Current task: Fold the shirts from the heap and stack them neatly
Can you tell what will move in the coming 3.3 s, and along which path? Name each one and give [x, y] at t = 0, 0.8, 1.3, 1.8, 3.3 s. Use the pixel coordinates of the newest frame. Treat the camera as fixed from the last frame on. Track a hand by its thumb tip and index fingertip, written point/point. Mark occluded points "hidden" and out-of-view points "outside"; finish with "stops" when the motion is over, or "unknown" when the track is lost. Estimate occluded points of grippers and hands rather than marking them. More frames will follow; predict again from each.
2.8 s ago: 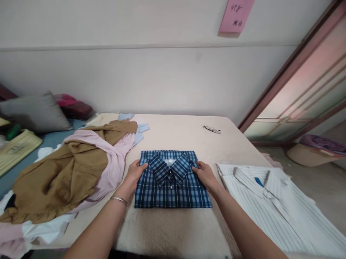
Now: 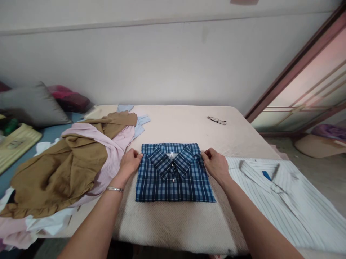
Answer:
left hand: [141, 153]/[138, 155] [147, 146]/[143, 144] [149, 147]/[150, 144] [145, 144]/[142, 139] [147, 159]/[141, 164]
right hand: [203, 152]/[204, 155] [194, 144]/[196, 150] [193, 146]/[191, 143] [194, 142]/[195, 141] [197, 162]/[196, 157]

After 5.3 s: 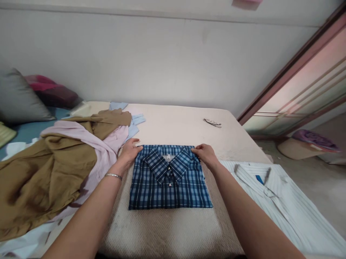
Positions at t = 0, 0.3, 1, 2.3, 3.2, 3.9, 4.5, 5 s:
left hand: [143, 147]/[140, 141] [146, 149]/[145, 144] [146, 144]/[144, 141] [141, 157]/[138, 156] [162, 160]/[157, 148] [135, 164]/[133, 164] [135, 158]/[133, 162] unknown
right hand: [192, 149]/[194, 150] [191, 150]/[194, 147] [190, 144]/[189, 142] [186, 157]/[187, 155] [170, 153]/[179, 143] [196, 163]/[200, 164] [201, 163]/[203, 166] [196, 166]/[201, 167]

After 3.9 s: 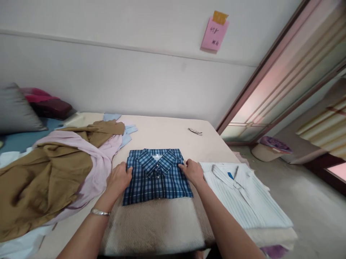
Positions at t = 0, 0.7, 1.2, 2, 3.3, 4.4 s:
blue plaid shirt: [157, 176] [159, 174] [160, 175] [159, 175] [243, 194] [243, 192]
right hand: [181, 164]/[185, 165] [186, 164]/[188, 167] [182, 167]/[186, 168] [182, 165]/[182, 167] [266, 182]/[263, 182] [288, 180]/[288, 185]

